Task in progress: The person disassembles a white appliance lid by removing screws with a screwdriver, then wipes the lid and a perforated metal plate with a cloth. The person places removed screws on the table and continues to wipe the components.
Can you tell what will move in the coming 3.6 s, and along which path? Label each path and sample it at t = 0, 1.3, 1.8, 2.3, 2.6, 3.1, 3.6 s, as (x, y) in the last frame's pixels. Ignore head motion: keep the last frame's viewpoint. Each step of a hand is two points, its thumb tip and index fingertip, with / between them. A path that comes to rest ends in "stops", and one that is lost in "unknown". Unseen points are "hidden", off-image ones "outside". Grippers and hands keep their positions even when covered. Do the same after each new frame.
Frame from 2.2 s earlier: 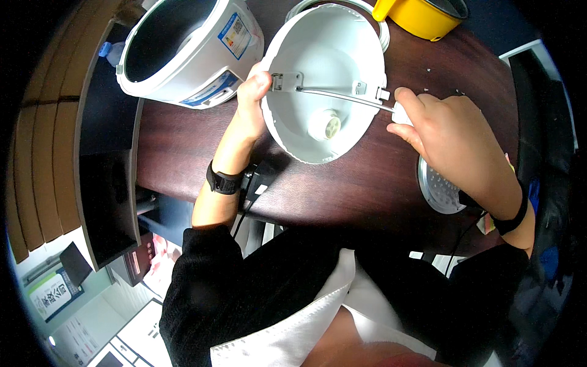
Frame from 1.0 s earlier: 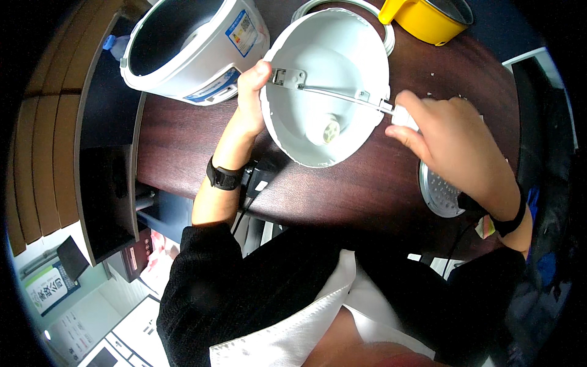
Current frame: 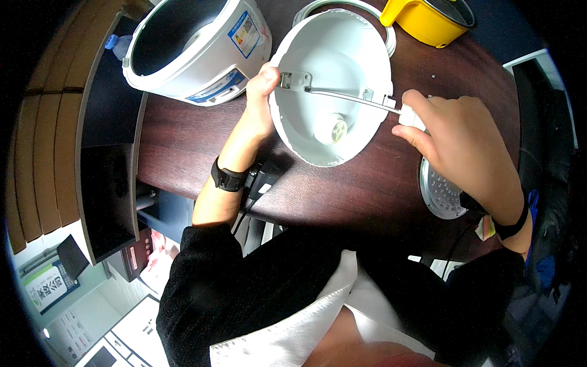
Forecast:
screwdriver with grey and white handle: (396, 111) (382, 161) (387, 156) (388, 150) (402, 112) (388, 158) (386, 162)
left hand: (276, 71)/(315, 57) (287, 77)/(325, 70) (288, 78)/(322, 71) (286, 81)/(323, 72) (284, 78)/(323, 67) (288, 84)/(324, 70) (291, 87)/(325, 71)
right hand: (401, 130)/(419, 122) (394, 162)/(395, 183) (398, 152)/(392, 179) (394, 156)/(399, 170) (409, 130)/(415, 112) (399, 154)/(394, 182) (396, 158)/(393, 185)

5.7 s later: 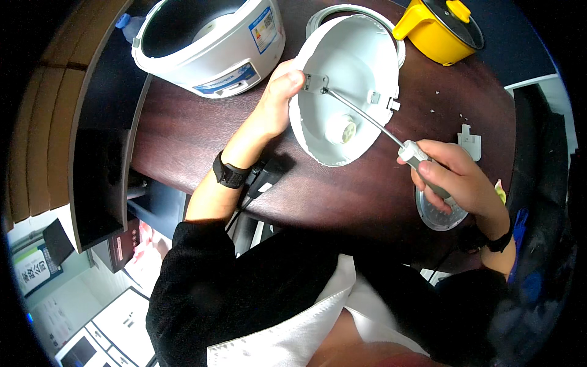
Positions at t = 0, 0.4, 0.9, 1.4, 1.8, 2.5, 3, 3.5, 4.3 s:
screwdriver with grey and white handle: (400, 145) (399, 144) (398, 148) (413, 110) (404, 147) (395, 148) (412, 108) (428, 168) (370, 109)
right hand: (421, 162)/(406, 167) (421, 157)/(401, 165) (419, 160)/(400, 171) (439, 136)/(433, 104) (432, 160)/(422, 169) (420, 160)/(411, 173) (438, 131)/(441, 108) (435, 181)/(441, 183) (368, 124)/(372, 110)

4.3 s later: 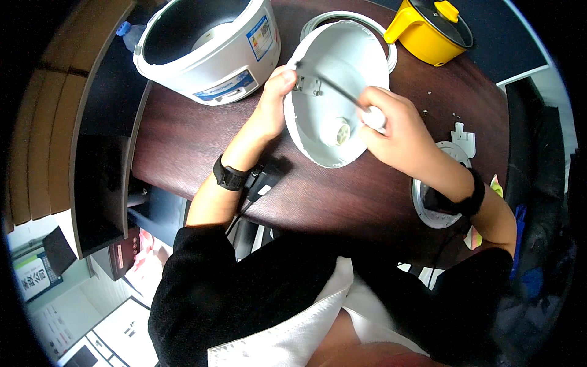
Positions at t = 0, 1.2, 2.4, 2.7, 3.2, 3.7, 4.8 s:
white round appliance lid: (337, 94) (341, 96) (343, 98) (342, 98) (342, 100) (342, 98) (352, 113)
screwdriver with grey and white handle: (363, 110) (329, 113) (329, 113) (328, 111) (447, 93) (447, 97) (434, 118)
left hand: (293, 71)/(319, 71) (295, 78)/(331, 84) (297, 77)/(333, 83) (298, 81)/(331, 82) (293, 82)/(323, 69) (291, 76)/(318, 68) (262, 79)/(298, 66)
right hand: (362, 125)/(366, 112) (334, 114)/(337, 103) (335, 115)/(333, 99) (331, 119)/(337, 101) (427, 91)/(433, 87) (437, 101)/(441, 107) (419, 115)/(418, 126)

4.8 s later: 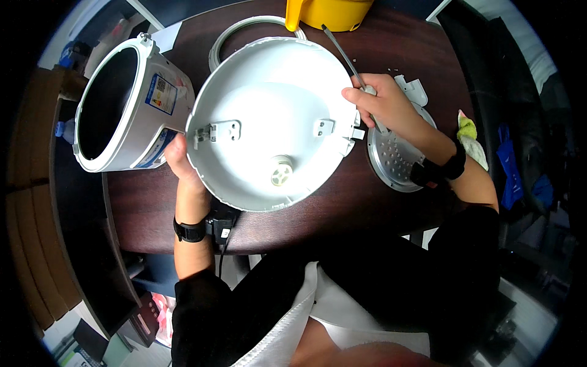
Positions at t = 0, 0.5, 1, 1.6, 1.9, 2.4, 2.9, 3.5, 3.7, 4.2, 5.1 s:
white round appliance lid: (272, 124) (286, 127) (276, 106) (287, 141) (272, 130) (242, 110) (241, 109) (243, 109) (244, 109) (244, 109) (248, 111)
screwdriver with grey and white handle: (363, 86) (367, 76) (366, 88) (352, 80) (380, 62) (345, 149) (305, 188) stops
round perforated metal plate: (402, 150) (402, 150) (402, 150) (402, 150) (402, 150) (402, 150) (403, 147) (404, 145) (435, 130) (441, 107) (449, 84)
left hand: (173, 137)/(209, 101) (216, 137)/(246, 109) (182, 139)/(212, 102) (188, 144)/(234, 116) (174, 136)/(217, 103) (145, 125)/(177, 95) (147, 124)/(177, 95) unknown
right hand: (343, 91)/(349, 102) (345, 85)/(347, 83) (344, 94)/(344, 94) (328, 93)/(333, 93) (359, 76)/(356, 71) (346, 158)/(343, 136) (420, 125)/(427, 112) (443, 121)/(436, 121) (477, 120)/(469, 115) (485, 117)/(478, 110) (493, 99)/(488, 91)

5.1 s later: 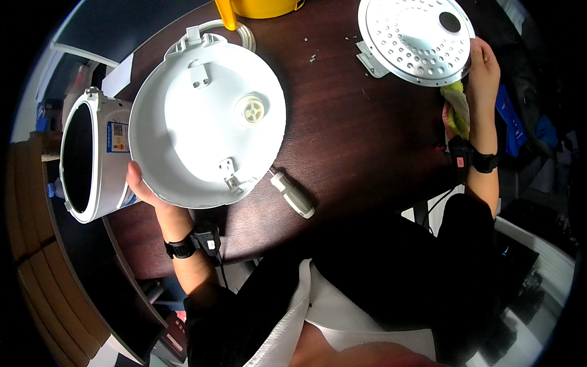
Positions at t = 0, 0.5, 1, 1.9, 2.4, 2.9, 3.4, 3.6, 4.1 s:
white round appliance lid: (207, 124) (208, 123) (210, 123) (193, 120) (195, 117) (222, 124) (233, 137) (239, 144) (223, 134)
screwdriver with grey and white handle: (283, 185) (283, 185) (283, 185) (293, 175) (349, 112) (303, 58) (292, 61) (285, 54) (294, 112)
round perforated metal plate: (416, 37) (386, 123) (391, 128) (353, 142) stops
left hand: (126, 164)/(150, 129) (127, 162)/(152, 128) (128, 163)/(151, 126) (128, 154)/(151, 116) (133, 157)/(154, 119) (139, 169)/(174, 119) (161, 164)/(203, 128) (177, 166)/(214, 136) (168, 159)/(202, 119)
right hand: (471, 42)/(463, 36) (422, 91)/(418, 94) (427, 96)/(429, 97) (302, 185)/(312, 173) (364, 124)/(356, 133) (293, 74)/(295, 77) (287, 82)/(296, 87) (280, 75)/(289, 80) (304, 122)/(305, 119)

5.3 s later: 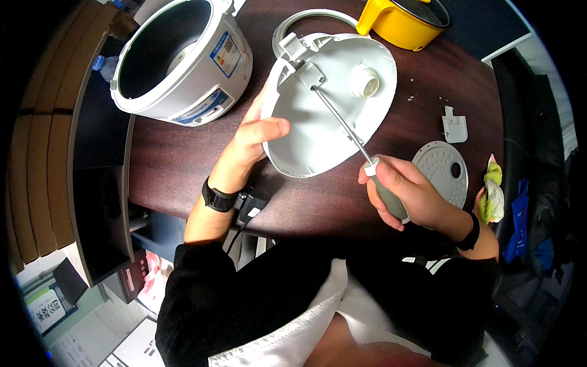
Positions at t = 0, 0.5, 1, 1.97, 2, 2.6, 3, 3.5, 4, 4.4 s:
white round appliance lid: (329, 104) (327, 100) (325, 97) (328, 94) (327, 95) (324, 91) (324, 94) (328, 94) (325, 93) (331, 101)
screwdriver with grey and white handle: (369, 161) (375, 150) (376, 142) (380, 147) (379, 151) (370, 160) (382, 136) (374, 165) (385, 141) (407, 136)
left hand: (287, 127)/(299, 71) (285, 131)/(296, 72) (282, 115)/(295, 66) (292, 122)/(295, 64) (294, 124)/(295, 64) (300, 132)/(297, 72) (291, 127)/(293, 68) (298, 141)/(295, 76) (298, 147)/(296, 73) (292, 138)/(303, 65)
right hand: (379, 162)/(363, 183) (380, 159)/(383, 172) (383, 143)/(382, 169) (390, 139)/(384, 170) (390, 140)/(382, 174) (383, 146)/(372, 192) (386, 145)/(397, 159) (384, 152)/(376, 197) (384, 152)/(399, 155) (392, 153)/(410, 152)

